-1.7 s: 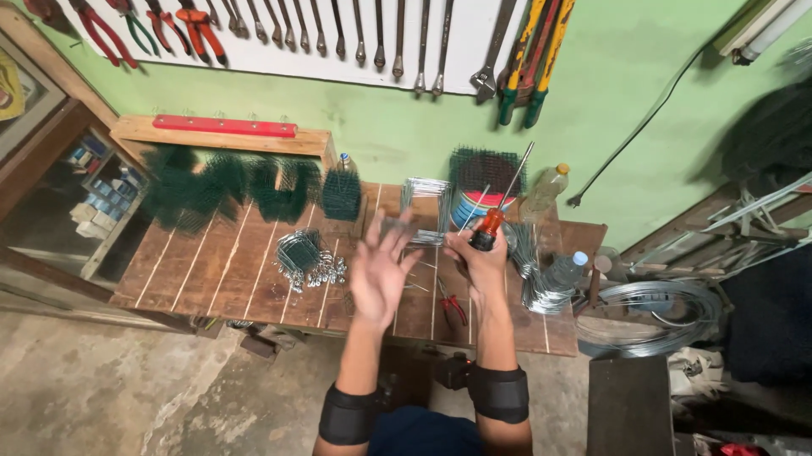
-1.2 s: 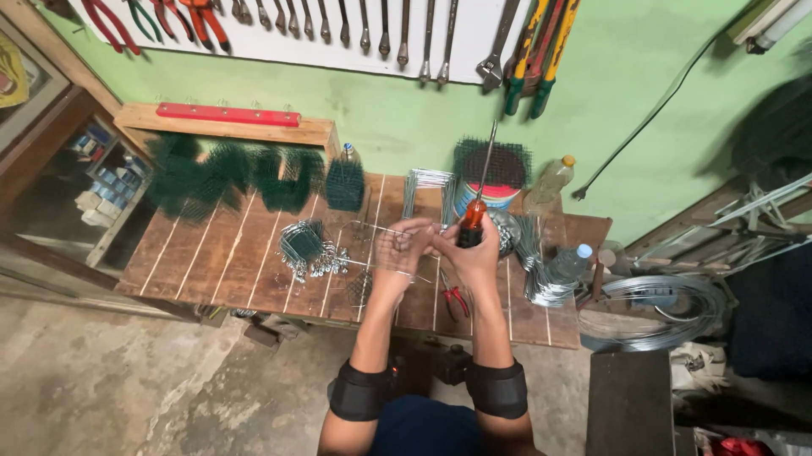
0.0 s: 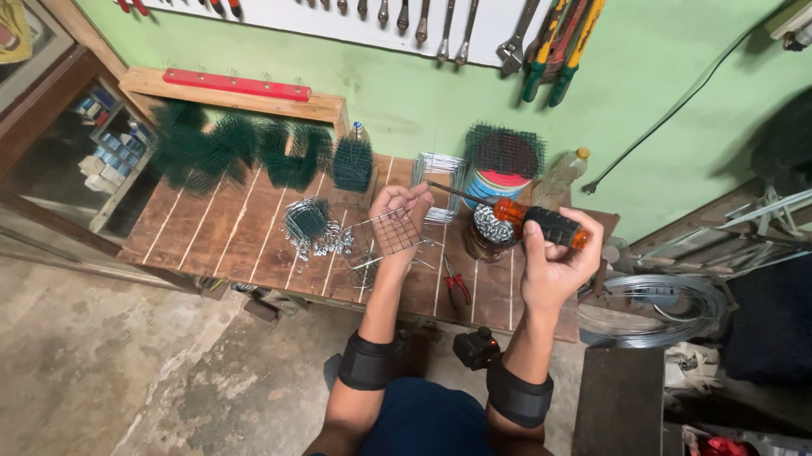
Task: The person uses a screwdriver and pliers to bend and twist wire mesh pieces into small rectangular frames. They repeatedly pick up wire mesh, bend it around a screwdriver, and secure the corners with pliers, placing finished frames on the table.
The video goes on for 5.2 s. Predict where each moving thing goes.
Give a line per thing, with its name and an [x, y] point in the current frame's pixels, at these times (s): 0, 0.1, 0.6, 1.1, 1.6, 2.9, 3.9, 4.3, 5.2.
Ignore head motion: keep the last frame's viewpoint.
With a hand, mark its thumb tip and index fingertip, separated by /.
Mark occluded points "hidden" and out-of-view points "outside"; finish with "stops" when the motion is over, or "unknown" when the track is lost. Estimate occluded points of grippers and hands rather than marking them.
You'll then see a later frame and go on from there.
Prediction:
orange and black screwdriver: [507, 210] [509, 209] [488, 218] [476, 234] [470, 233] [460, 218] [425, 216] [383, 208] [338, 212]
bent wire frame with mesh piece: [392, 233] [390, 233] [382, 233] [381, 232] [367, 254] [374, 240] [367, 204] [333, 193] [302, 199]
left hand: [429, 198]/[414, 194] [425, 198]/[411, 193] [416, 201]/[403, 195] [415, 207]/[393, 189] [401, 213]/[358, 174] [393, 199]/[389, 201] [393, 170]/[388, 160] [359, 160]/[358, 153] [329, 162]/[326, 160]
right hand: [532, 222]/[565, 213] [530, 224]/[566, 214] [502, 235]/[536, 220] [487, 253]/[514, 235] [492, 255]/[490, 224] [464, 237]/[464, 206] [438, 219]/[416, 210] [388, 205]/[385, 186] [332, 224]/[341, 199]

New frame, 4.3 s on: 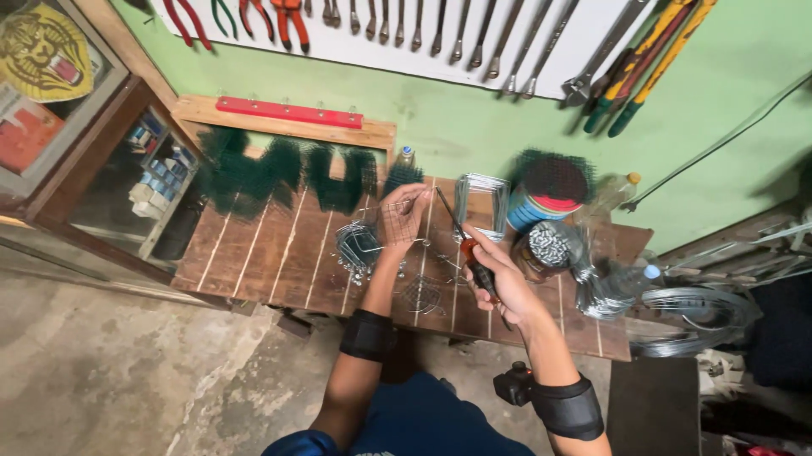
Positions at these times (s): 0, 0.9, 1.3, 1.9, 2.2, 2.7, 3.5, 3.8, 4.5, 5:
orange and black screwdriver: [468, 248] [424, 253] [416, 258] [438, 231] [434, 227] [475, 229] [431, 204] [436, 215] [461, 221] [474, 265]
bent wire frame with mesh piece: [400, 227] [368, 233] [357, 238] [345, 243] [347, 241] [339, 240] [347, 251] [351, 252] [383, 248] [390, 252]
left hand: [427, 194]/[425, 186] [396, 196]/[392, 194] [382, 202]/[383, 191] [383, 209]/[385, 194] [383, 207]/[385, 190] [372, 197]/[375, 188] [394, 220]/[397, 214] [397, 222]/[400, 215] [405, 238]/[419, 225] [402, 219]/[407, 206]
right hand: [477, 248]/[466, 225] [418, 265]/[420, 237] [410, 279]/[413, 238] [454, 251]/[422, 224] [446, 245]/[421, 222] [457, 246]/[457, 242] [399, 217]/[409, 210] [409, 221]/[424, 218] [424, 216]/[438, 222] [463, 271]/[466, 270]

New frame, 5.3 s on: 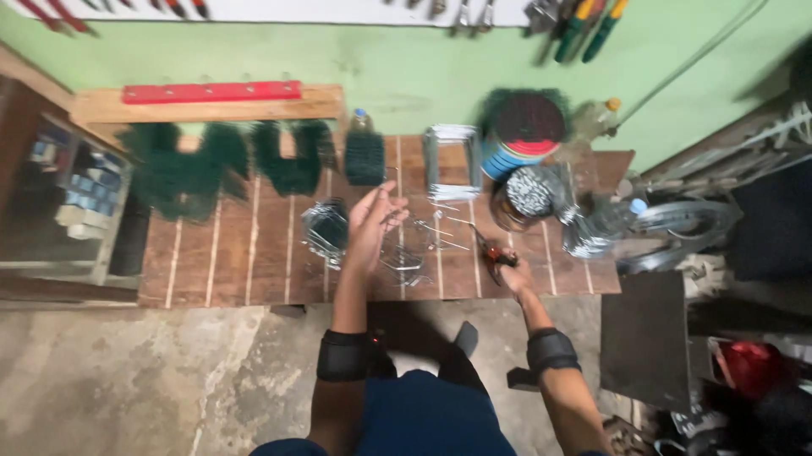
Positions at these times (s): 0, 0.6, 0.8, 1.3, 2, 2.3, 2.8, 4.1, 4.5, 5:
orange and black screwdriver: [490, 250] [514, 252] [532, 246] stops
bent wire frame with mesh piece: [391, 236] [455, 223] [465, 221] [468, 229] [478, 231] [475, 234] [474, 229] [470, 236] stops
left hand: [380, 192]/[392, 183] [438, 182]/[443, 177] [445, 184]/[447, 179] [441, 200]/[442, 193] [454, 200]/[455, 191] [450, 204]/[450, 194] [451, 195]/[450, 185] [447, 205]/[448, 197] stops
right hand: [497, 266]/[500, 251] [523, 251]/[528, 244] [538, 206]/[533, 198] [521, 195]/[523, 187] [526, 199]/[518, 183] [526, 205]/[517, 188] [520, 207]/[518, 192] [532, 182]/[533, 172] [526, 193]/[525, 178] [516, 200]/[514, 194]

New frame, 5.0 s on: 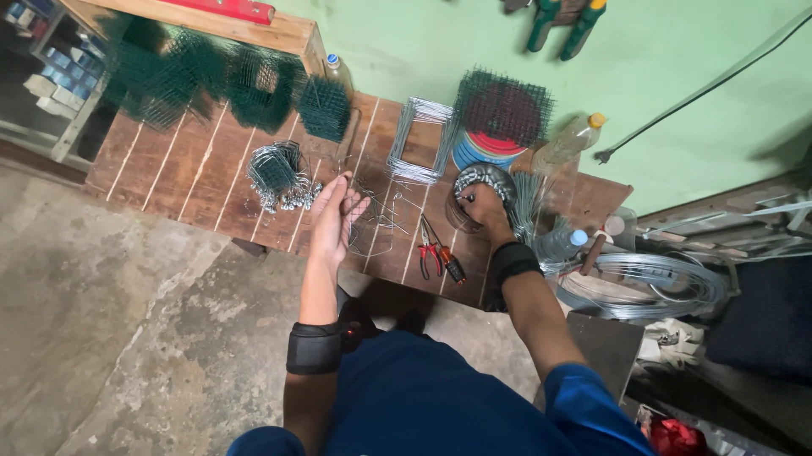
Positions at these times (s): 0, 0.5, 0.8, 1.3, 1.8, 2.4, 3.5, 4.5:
bent wire frame with mesh piece: [362, 222] [366, 219] [366, 219] [365, 221] [367, 229] [348, 228] [269, 215] [261, 222]
small metal fastener: hidden hidden hidden hidden [475, 186] [480, 181] [380, 161] [292, 161]
left hand: [341, 181]/[351, 173] [346, 180]/[355, 172] [347, 179]/[357, 171] [344, 184]/[353, 177] [345, 189]/[356, 183] [329, 187]/[340, 181] [263, 165]/[279, 153] [259, 183]/[269, 164]
right hand: [460, 202]/[463, 195] [457, 203]/[460, 188] [456, 204]/[460, 189] [460, 194]/[461, 184] [469, 188]/[472, 172] [471, 177]/[479, 170] [375, 167]/[390, 163] [289, 169]/[302, 162]

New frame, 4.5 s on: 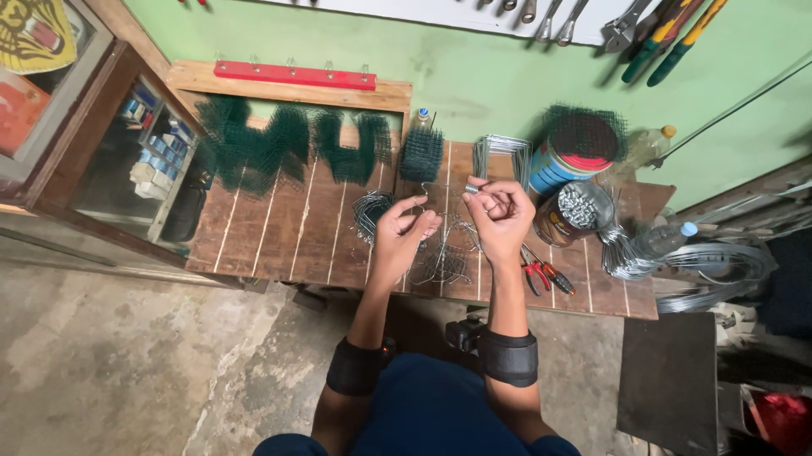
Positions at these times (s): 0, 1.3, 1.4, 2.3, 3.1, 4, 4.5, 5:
orange and black screwdriver: [547, 269] [547, 269] [547, 269] [547, 269] [547, 269] [547, 269] [547, 263] [599, 193]
bent wire frame with mesh piece: [428, 251] [428, 263] [433, 263] [482, 305] [478, 279] [427, 266] [403, 260] [421, 271]
small metal fastener: [472, 189] [429, 227] [429, 226] [433, 223] [457, 202] [414, 218] [419, 212] [425, 204]
left hand: [429, 214]/[426, 198] [412, 208]/[421, 201] [409, 207]/[422, 203] [433, 232]/[439, 224] [451, 207]/[465, 199] [409, 208]/[414, 203] [395, 204]/[393, 200] [416, 189]/[424, 182]
right hand: [468, 197]/[484, 189] [437, 230]/[440, 231] [436, 227]/[447, 241] [473, 263]/[485, 270] [487, 241]/[490, 246] [527, 281]/[540, 271] [548, 284]/[554, 270] [629, 207]/[618, 213]

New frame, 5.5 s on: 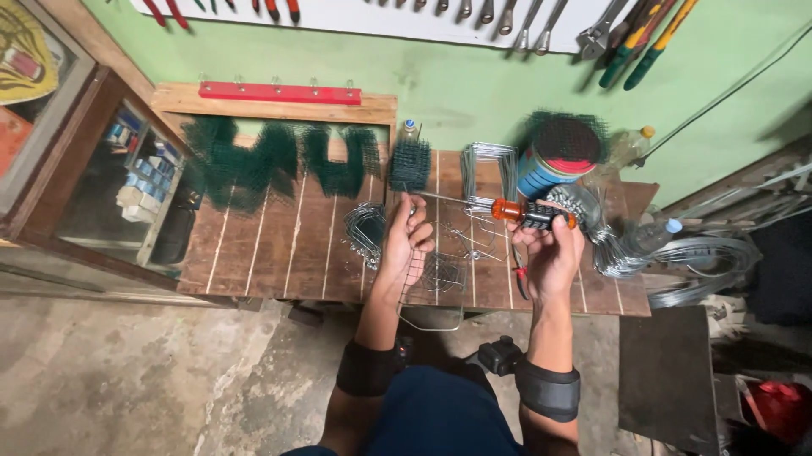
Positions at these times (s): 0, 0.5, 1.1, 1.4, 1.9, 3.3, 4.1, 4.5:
orange and black screwdriver: [500, 208] [496, 211] [508, 214] [504, 215] [483, 241] [491, 237] [489, 248] [485, 242]
bent wire frame with mesh piece: [429, 281] [430, 291] [432, 293] [431, 295] [417, 305] [444, 291] [432, 292] [441, 280]
left hand: [402, 197]/[420, 206] [417, 202]/[433, 212] [421, 204]/[437, 214] [419, 205]/[436, 215] [413, 203]/[416, 223] [430, 208]/[426, 231] [427, 204]/[420, 229] [418, 204]/[421, 225]
right hand: [565, 217]/[541, 204] [567, 220]/[541, 207] [581, 224]/[554, 210] [575, 223]/[552, 210] [521, 239]/[503, 231] [506, 230]/[498, 222] [496, 242]/[476, 213] [486, 237]/[468, 215]

